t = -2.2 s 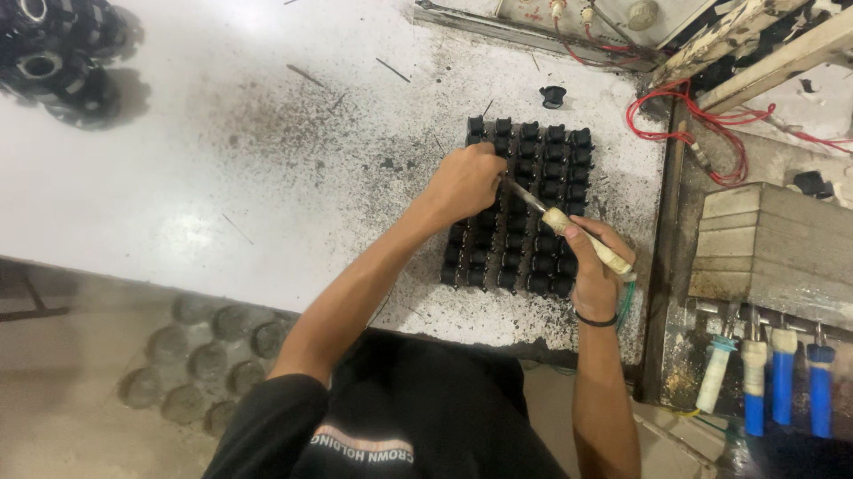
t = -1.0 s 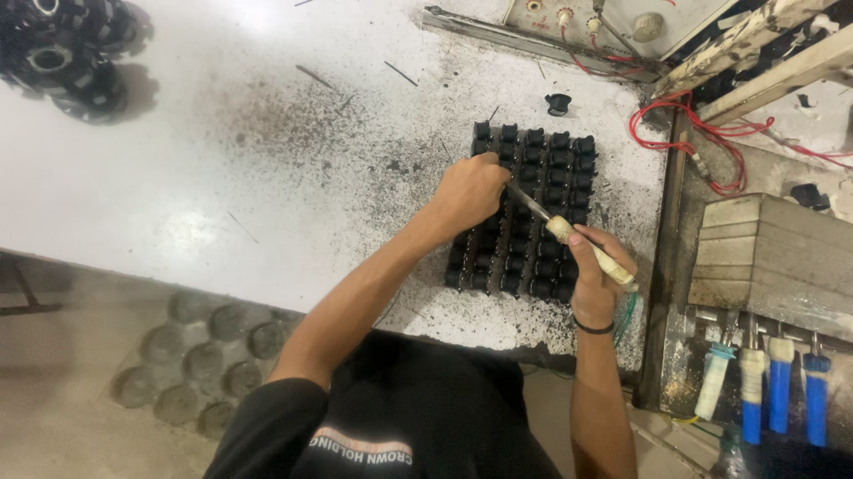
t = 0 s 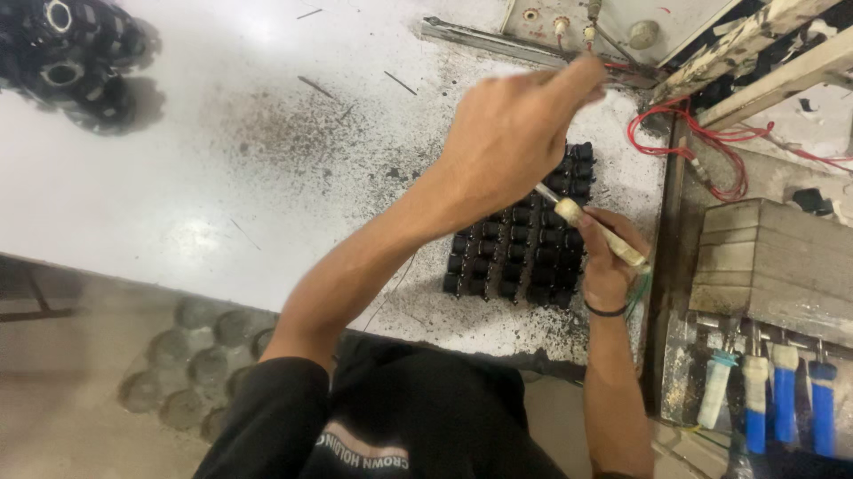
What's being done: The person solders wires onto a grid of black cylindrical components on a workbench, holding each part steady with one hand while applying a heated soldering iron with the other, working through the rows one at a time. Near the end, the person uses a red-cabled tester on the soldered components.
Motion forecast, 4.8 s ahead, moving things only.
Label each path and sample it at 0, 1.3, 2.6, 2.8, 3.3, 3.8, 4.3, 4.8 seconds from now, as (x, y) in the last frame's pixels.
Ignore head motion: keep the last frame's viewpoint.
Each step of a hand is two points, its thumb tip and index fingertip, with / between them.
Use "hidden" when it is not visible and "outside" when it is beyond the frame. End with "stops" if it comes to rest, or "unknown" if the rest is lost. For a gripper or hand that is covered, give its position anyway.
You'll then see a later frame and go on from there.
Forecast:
thin solder wire: (600, 82) (508, 173) (509, 176) (507, 176) (509, 172) (537, 89) (507, 162) (511, 158)
left hand: (561, 105)/(568, 103) (494, 172)/(496, 176) (496, 177)/(500, 179) (495, 180)/(497, 180) (501, 176)/(500, 175) (512, 105)/(529, 89) (493, 166)/(502, 163) (499, 162)/(503, 163)
right hand: (589, 219)/(590, 213) (574, 220)/(575, 213) (577, 222)/(580, 217) (577, 223)/(580, 217) (571, 222)/(576, 215) (581, 199)/(581, 195) stops

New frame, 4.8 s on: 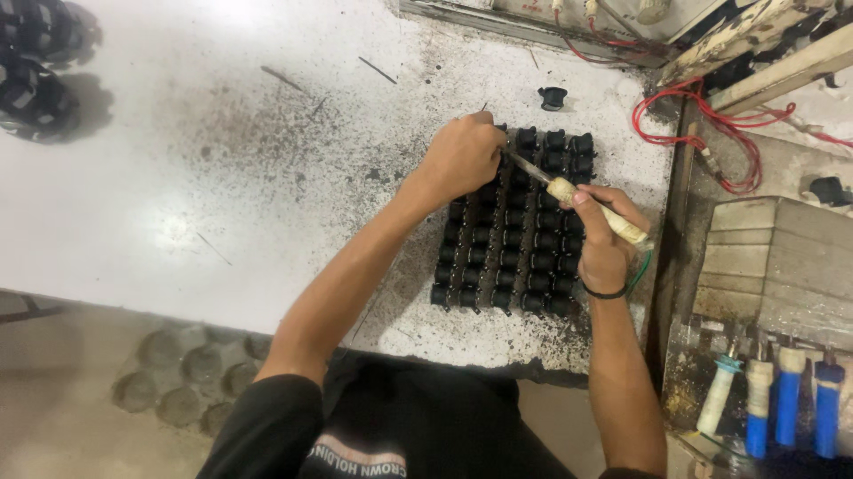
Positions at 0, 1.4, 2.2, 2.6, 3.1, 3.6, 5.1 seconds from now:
cream-handled soldering iron: (576, 198) (573, 200) (606, 199) (571, 187) (576, 187) (577, 186) (586, 185)
thin solder wire: (504, 145) (505, 142) (515, 141) (508, 124) stops
left hand: (492, 150)/(496, 151) (493, 150)/(500, 144) (513, 142)/(511, 141) (494, 125)/(510, 113) (492, 134)/(496, 136) (493, 131)/(495, 135) (499, 126)/(494, 126)
right hand: (580, 197)/(580, 190) (579, 196)/(581, 189) (611, 195)/(610, 188) (577, 188)/(577, 177) (583, 189)/(578, 177) (583, 188)/(578, 176) (592, 188)/(590, 175)

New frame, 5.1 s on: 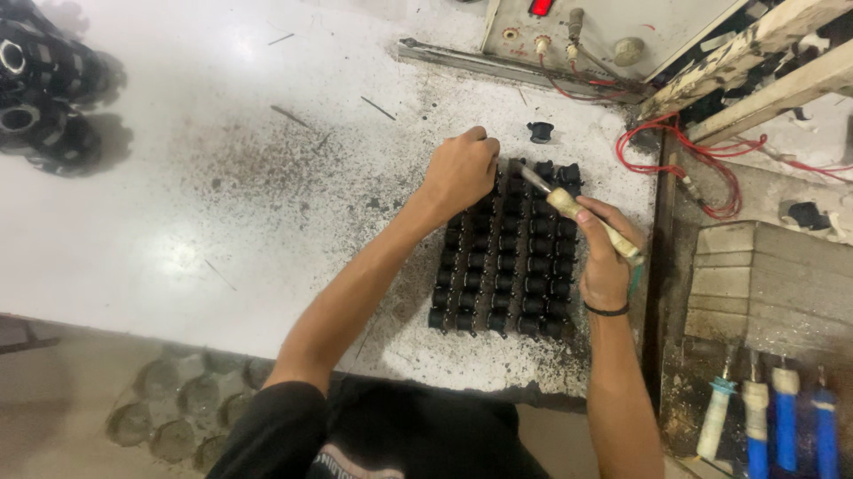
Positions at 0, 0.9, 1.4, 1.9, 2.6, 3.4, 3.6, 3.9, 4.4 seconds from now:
cream-handled soldering iron: (576, 212) (701, 442) (691, 384) (696, 388) stops
blue and cream soldering iron: (756, 398) (756, 398) (756, 398) (727, 453) (607, 387) (618, 223) (609, 221) stops
thin solder wire: (500, 158) (401, 231) (486, 307) (533, 382) (571, 381) (504, 164) (510, 169) stops
left hand: (493, 157)/(489, 157) (375, 204)/(397, 216) (484, 297)/(494, 300) (533, 381)/(535, 381) (573, 379)/(585, 380) (505, 172)/(505, 154) (506, 176)/(510, 162) (507, 170)/(514, 167) (512, 171)/(523, 172)
right hand: (584, 215)/(581, 202) (702, 441)/(693, 418) (647, 367)/(667, 358) (694, 445)/(721, 459) (586, 406)/(610, 339) (612, 225)/(611, 213) (599, 228)/(603, 212) (598, 226)/(599, 213) (596, 225)/(596, 212)

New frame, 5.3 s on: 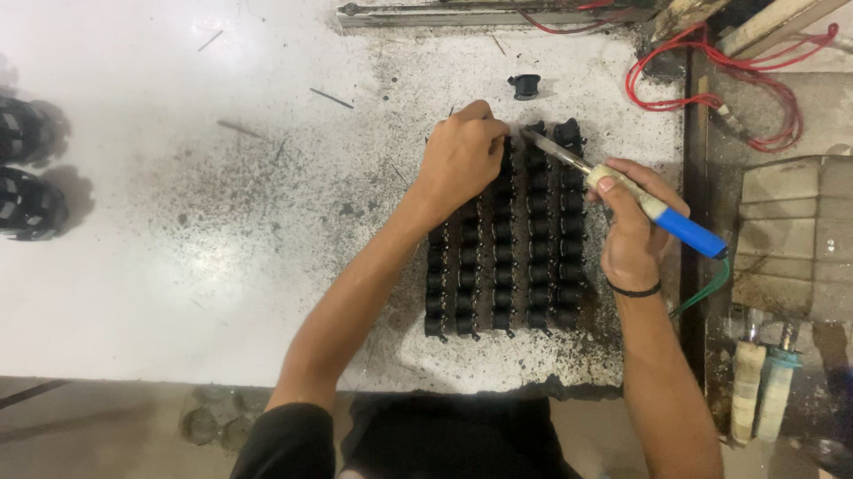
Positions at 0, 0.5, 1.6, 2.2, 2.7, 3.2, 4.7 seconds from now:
blue and cream soldering iron: (612, 182) (609, 184) (610, 197) (611, 198) (614, 195) (625, 228) (612, 224)
thin solder wire: (507, 136) (506, 134) (506, 154) (505, 155) (504, 149) (507, 149) (513, 162)
left hand: (499, 137)/(504, 134) (499, 132)/(500, 131) (497, 156)/(501, 152) (495, 155)/(500, 152) (496, 152)/(498, 149) (495, 159)/(500, 147) (504, 168)/(504, 165)
right hand: (611, 181)/(612, 164) (605, 182)/(605, 166) (607, 192)/(605, 176) (608, 197)/(605, 181) (615, 193)/(612, 176) (624, 220)/(626, 201) (607, 216)/(607, 198)

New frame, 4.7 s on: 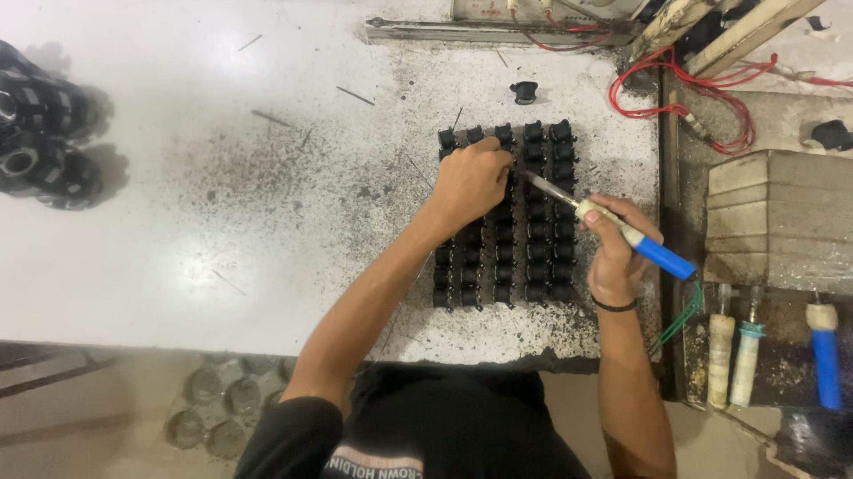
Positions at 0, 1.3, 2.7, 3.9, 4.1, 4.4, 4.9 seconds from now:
blue and cream soldering iron: (600, 217) (598, 237) (606, 259) (597, 261) (597, 259) (597, 259) (594, 285)
thin solder wire: (510, 166) (507, 186) (501, 188) (507, 206) (508, 205) (508, 200) (508, 225)
left hand: (503, 172)/(503, 169) (499, 190)/(515, 182) (493, 192)/(490, 187) (501, 208)/(505, 206) (501, 207)/(505, 204) (505, 204)/(507, 202) (501, 228)/(503, 225)
right hand: (595, 213)/(595, 198) (597, 230)/(594, 217) (606, 252)/(606, 237) (600, 258)/(600, 244) (598, 257)/(598, 241) (598, 258)/(595, 243) (595, 285)/(594, 268)

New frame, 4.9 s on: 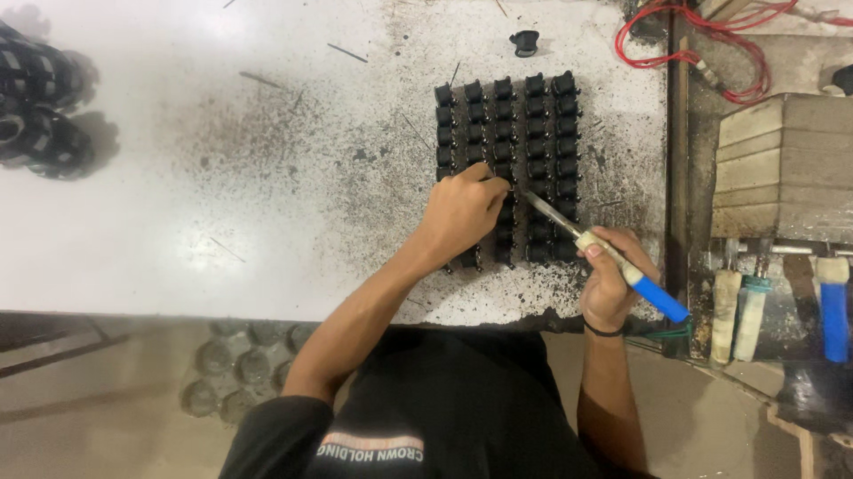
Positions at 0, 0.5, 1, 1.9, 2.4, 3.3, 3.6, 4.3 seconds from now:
blue and cream soldering iron: (597, 247) (598, 250) (604, 247) (601, 275) (600, 273) (617, 268) (600, 273) (604, 295)
thin solder wire: (509, 189) (511, 193) (511, 188) (510, 210) (513, 211) (511, 205) (512, 206) (512, 230)
left hand: (502, 193)/(504, 190) (501, 197)/(508, 191) (505, 197)/(506, 196) (501, 216)/(507, 210) (497, 219)/(508, 212) (505, 211)/(504, 206) (506, 214)/(504, 207) (500, 236)/(505, 229)
right hand: (598, 248)/(598, 231) (599, 249)/(598, 232) (607, 248)/(606, 230) (601, 276)/(602, 258) (603, 272)/(602, 254) (623, 267)/(621, 250) (600, 271)/(601, 253) (605, 296)/(608, 277)

